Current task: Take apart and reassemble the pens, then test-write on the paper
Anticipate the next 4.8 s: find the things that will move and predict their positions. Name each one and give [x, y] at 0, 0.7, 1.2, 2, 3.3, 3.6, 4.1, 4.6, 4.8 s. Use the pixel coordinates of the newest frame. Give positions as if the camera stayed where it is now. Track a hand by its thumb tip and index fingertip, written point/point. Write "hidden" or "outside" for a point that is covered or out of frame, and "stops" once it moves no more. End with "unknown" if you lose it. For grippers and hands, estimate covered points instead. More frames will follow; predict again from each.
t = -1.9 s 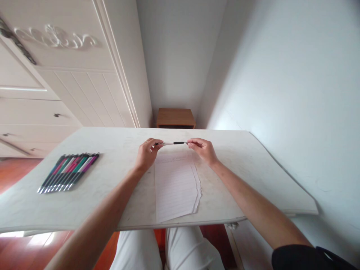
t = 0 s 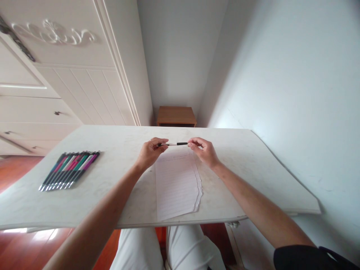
white pen with black grip: [174, 144] [173, 147] [171, 149] [175, 144] [178, 143] [178, 143] [175, 142] [177, 150] [178, 153]
left hand: [168, 146]/[169, 142] [167, 150]/[164, 149] [172, 149]/[168, 150] [171, 148]/[168, 144] [167, 143]/[164, 154] [167, 144]/[168, 145] [167, 145]/[164, 140] [172, 149]/[169, 143] [174, 150]/[171, 143]
right hand: [189, 144]/[188, 145] [187, 145]/[186, 149] [186, 145]/[186, 149] [190, 142]/[190, 146] [193, 140]/[192, 144] [192, 140]/[192, 145] [192, 141]/[190, 145] [186, 148]/[183, 147] [182, 156]/[179, 151]

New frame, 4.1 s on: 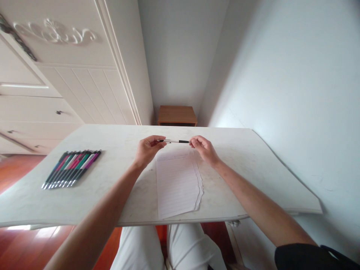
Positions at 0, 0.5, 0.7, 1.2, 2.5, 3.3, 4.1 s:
white pen with black grip: [175, 141] [178, 149] [179, 152] [181, 147] [202, 144] [199, 153] [199, 154]
left hand: [168, 144]/[165, 139] [173, 148]/[169, 142] [175, 149]/[172, 142] [177, 145]/[175, 139] [165, 150]/[167, 150] stops
right hand: [193, 140]/[190, 144] [187, 147]/[184, 146] [183, 155]/[180, 150] [183, 151]/[181, 149] [211, 130]/[208, 143] [202, 134]/[202, 151] [201, 135]/[199, 152]

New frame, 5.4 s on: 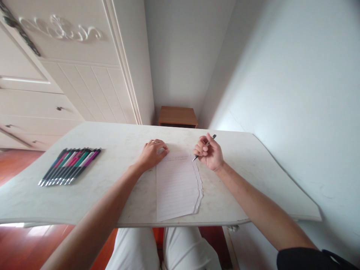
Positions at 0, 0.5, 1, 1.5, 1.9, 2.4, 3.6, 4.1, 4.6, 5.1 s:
left hand: [167, 151]/[167, 151] [170, 155]/[168, 150] [171, 155]/[168, 150] [171, 156]/[166, 154] [171, 156]/[165, 154] [171, 156]/[166, 154] [171, 156]/[166, 154] [171, 156]/[166, 154] [172, 151]/[166, 153] [163, 156]/[166, 154]
right hand: [206, 133]/[202, 141] [199, 137]/[192, 146] [189, 153]/[191, 154] [191, 154]/[191, 157] [191, 155]/[191, 157] [192, 154]/[192, 157] [193, 153]/[193, 156] [193, 149]/[193, 152] [191, 149]/[188, 146] [193, 147]/[190, 145]

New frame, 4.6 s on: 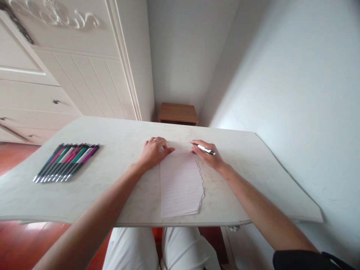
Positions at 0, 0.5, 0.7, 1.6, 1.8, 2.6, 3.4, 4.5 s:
white pen with black grip: [203, 149] [205, 146] [207, 144] [178, 154] [178, 155] [179, 154] [180, 153] [181, 152]
left hand: [173, 149]/[167, 151] [163, 154]/[166, 152] stops
right hand: [193, 148]/[190, 144] [195, 145]/[192, 143] [196, 143]/[193, 142] [168, 157]/[169, 159] [167, 158]/[168, 160] [168, 157]/[169, 159] [169, 156]/[170, 157] [170, 154]/[171, 156]

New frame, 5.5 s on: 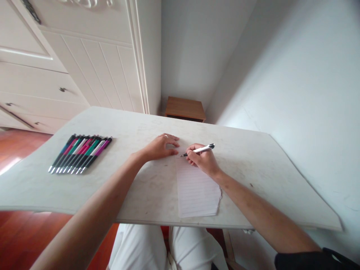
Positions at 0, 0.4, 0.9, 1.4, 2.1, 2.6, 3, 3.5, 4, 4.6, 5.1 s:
white pen with black grip: [198, 150] [197, 151] [198, 151] [202, 148] [211, 141] [217, 144] [211, 148] [207, 154] [208, 158] [209, 154] [212, 147]
right hand: [187, 152]/[187, 154] [187, 153]/[186, 155] [187, 154]/[187, 156] [190, 148]/[190, 151] [205, 143]/[203, 132] [226, 125]/[221, 146] [213, 130]/[215, 151] [205, 134]/[213, 158] [205, 136]/[215, 162] [209, 132]/[214, 157] [205, 137]/[201, 148]

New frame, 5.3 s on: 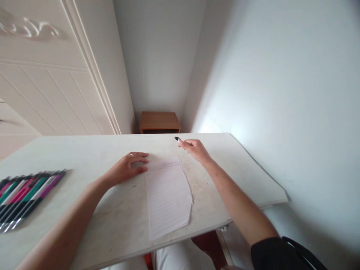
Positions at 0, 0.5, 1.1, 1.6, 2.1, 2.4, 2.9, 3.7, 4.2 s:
white pen with black grip: [184, 144] [227, 151] [240, 153] [241, 158] stops
purple pen with black grip: [43, 196] [43, 196] [43, 196] [43, 196] [43, 196] [41, 195] [37, 195] [157, 163] [164, 156]
left hand: [149, 169]/[149, 163] [149, 168]/[148, 163] [147, 168]/[148, 161] [147, 169]/[148, 164] [126, 155]/[130, 155] [77, 163]/[79, 161] [59, 180]/[57, 182] [152, 148]/[150, 156] [156, 146]/[154, 150]
right hand: [179, 143]/[181, 150] [222, 150]/[226, 156] [236, 149]/[238, 151] [197, 148]/[195, 149] [164, 160]/[162, 161] [166, 160]/[163, 161] [166, 158]/[163, 161] [167, 158]/[163, 160] [168, 151]/[167, 158]

